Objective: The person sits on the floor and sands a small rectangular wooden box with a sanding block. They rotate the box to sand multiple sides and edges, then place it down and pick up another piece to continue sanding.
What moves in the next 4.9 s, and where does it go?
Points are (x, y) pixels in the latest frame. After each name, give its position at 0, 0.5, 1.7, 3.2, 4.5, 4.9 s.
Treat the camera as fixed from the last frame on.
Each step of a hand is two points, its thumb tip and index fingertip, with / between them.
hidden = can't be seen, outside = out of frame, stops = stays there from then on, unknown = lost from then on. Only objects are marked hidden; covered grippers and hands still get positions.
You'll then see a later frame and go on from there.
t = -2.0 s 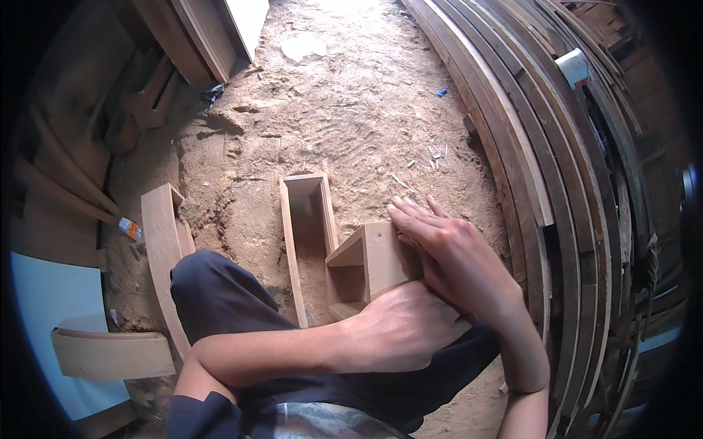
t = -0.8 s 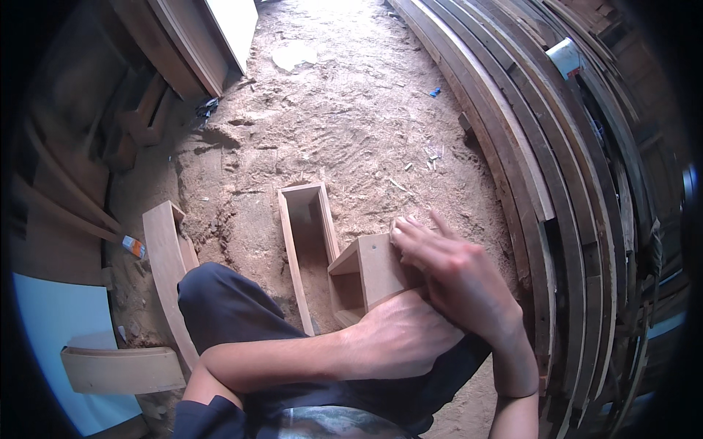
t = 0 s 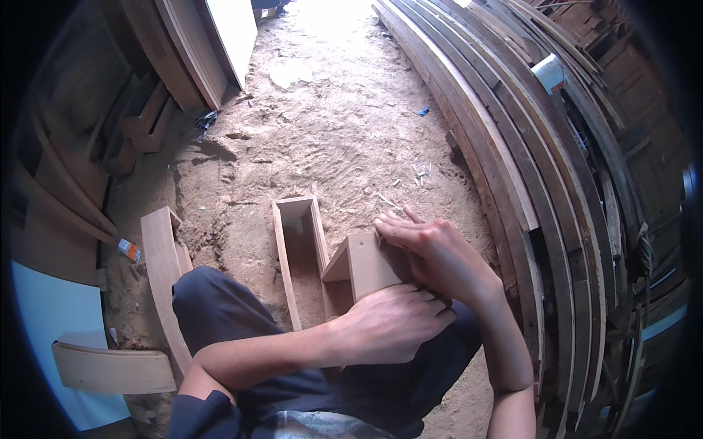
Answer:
sandpaper block: (382, 228) (384, 219) (403, 236) (393, 214) (386, 216) (389, 233)
left hand: (422, 329)/(436, 316) (421, 340)/(427, 329) (420, 336)/(419, 336) (422, 336)/(420, 335) (408, 343)/(412, 341) (407, 342)/(405, 343)
right hand: (410, 248)/(378, 225) (397, 266)/(380, 231) (430, 268)/(399, 241) (410, 257)/(392, 218) (405, 264)/(390, 223) (405, 274)/(388, 239)

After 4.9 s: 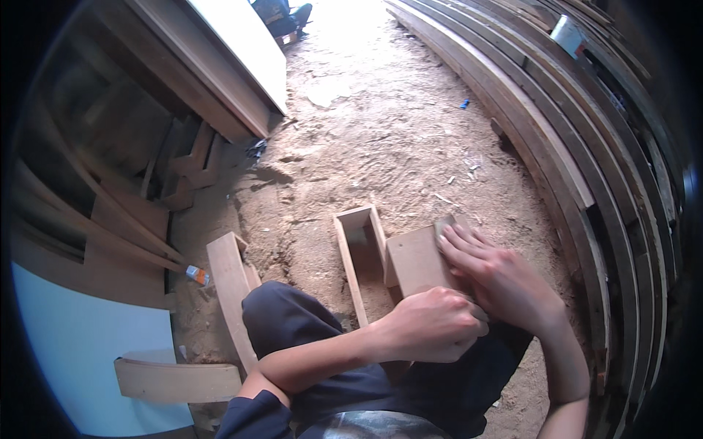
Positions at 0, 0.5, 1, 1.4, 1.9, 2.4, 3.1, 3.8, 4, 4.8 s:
sandpaper block: (445, 227) (440, 212) (447, 225) (441, 212) (429, 214) (426, 214) (432, 216) (454, 215) (435, 223) (439, 214)
right hand: (463, 266)/(444, 233) (465, 254)/(443, 221) (470, 263)/(448, 222) (463, 249)/(441, 214) (448, 251)/(431, 219) (449, 256)/(430, 221) (450, 256)/(429, 222) (460, 257)/(448, 221) (445, 272)/(427, 237) (451, 249)/(438, 217)

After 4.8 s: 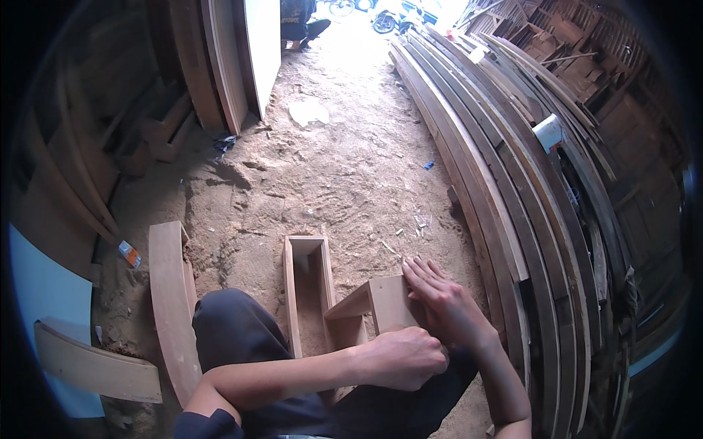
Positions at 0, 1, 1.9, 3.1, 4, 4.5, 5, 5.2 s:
small wooden box with curved front: (382, 309) (382, 306) (388, 303) (394, 304) (372, 312) (367, 321) (398, 299) (399, 319)
sandpaper block: (409, 263) (417, 259) (416, 261) (403, 262) (366, 261) (352, 273) (359, 245) (362, 241)
left hand: (425, 366)/(426, 365) (424, 361)/(440, 348) (428, 362)/(447, 351) (434, 361)/(450, 348) (425, 358)/(442, 347) (422, 356)/(442, 344) (418, 352)/(426, 325) (372, 306)/(371, 267)
right hand: (413, 296)/(407, 266) (426, 291)/(414, 260) (426, 294)/(416, 263) (407, 290)/(398, 263) (377, 293)/(370, 276) (359, 288)/(357, 283) (365, 236)/(354, 243) (364, 232)/(357, 238)

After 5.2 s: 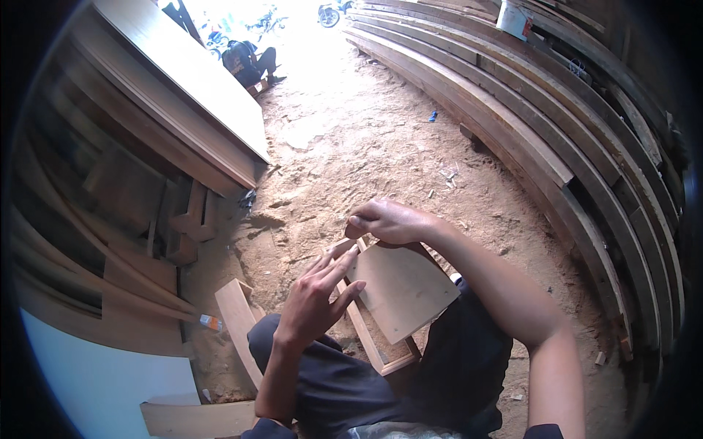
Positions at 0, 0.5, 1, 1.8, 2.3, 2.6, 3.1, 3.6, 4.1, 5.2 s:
small wooden box with curved front: (402, 288) (406, 287) (412, 284) (415, 300) (425, 292) (415, 312) (409, 295) (429, 284) (435, 285) (439, 280)
sandpaper block: (356, 228) (362, 218) (361, 216) (355, 249) (382, 243) (350, 258) (393, 248) (404, 231) (421, 228) (442, 214)
left hand: (367, 284)/(356, 250) (360, 252)/(370, 257) (375, 288)/(378, 250) (405, 275)/(394, 271) (405, 277)/(392, 270) (403, 281)/(390, 276) (397, 281)/(389, 277) (402, 278)/(392, 271) stops
right hand: (349, 221)/(354, 227) (358, 202)/(359, 218) (361, 213)/(363, 215) (376, 280)/(354, 249) (400, 259)/(383, 235) (369, 287)/(353, 259) (396, 268)/(390, 239) (414, 242)/(405, 226) (431, 230)/(420, 226) (453, 214)/(436, 202)

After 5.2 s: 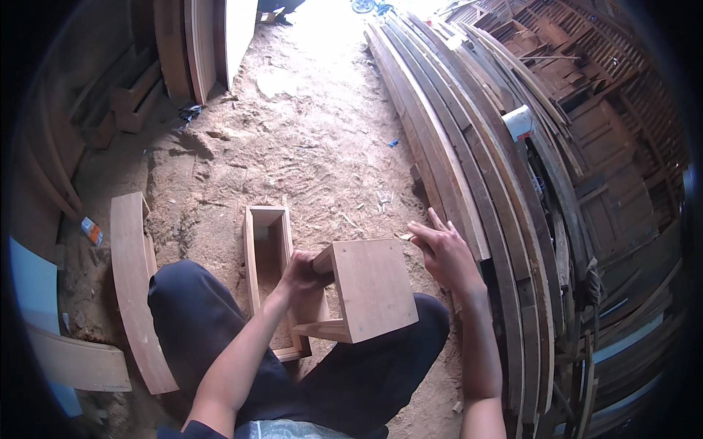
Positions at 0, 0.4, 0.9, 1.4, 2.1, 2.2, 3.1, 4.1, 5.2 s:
small wooden box with curved front: (367, 291) (363, 292) (357, 284) (342, 283) (353, 294) (348, 295) (351, 291) (365, 304) (346, 293)
sandpaper block: (409, 237) (409, 249) (406, 259) (387, 289) (395, 245) (391, 243) (390, 317) (385, 253) (430, 246)
left hand: (338, 276)/(325, 267) (334, 275)/(324, 266) (332, 275)/(330, 265) (324, 268)/(333, 246) (345, 262)/(343, 238) (340, 257)/(337, 241) (350, 272)/(346, 237) (352, 345)/(369, 283) (396, 283)/(357, 247)
right hand: (419, 242)/(407, 225) (421, 252)/(407, 228) (409, 277)/(405, 248) (373, 316)/(382, 282) (391, 276)/(392, 248) (385, 280)/(386, 249) (382, 351)/(384, 321) (390, 269)/(381, 249) (442, 254)/(427, 239)

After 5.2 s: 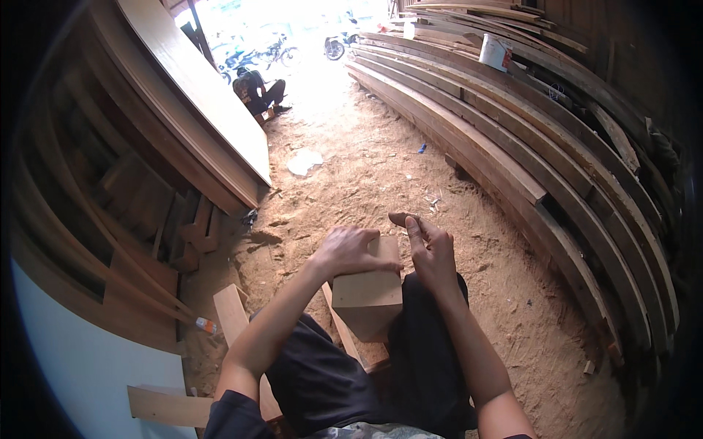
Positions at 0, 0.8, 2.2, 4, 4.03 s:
small wooden box with curved front: (368, 288) (369, 284) (373, 287) (382, 289) (383, 290)
sandpaper block: (401, 219) (409, 217) (374, 238) (355, 243) (354, 241)
left hand: (400, 263)/(368, 250) (397, 238)/(370, 247) (353, 257)/(361, 246) (363, 256)/(365, 254) (362, 256)/(364, 255)
right hand: (410, 220)/(400, 215) (415, 221)/(405, 212) (385, 262)/(372, 235) (374, 263)/(353, 245) (371, 259)/(352, 244)

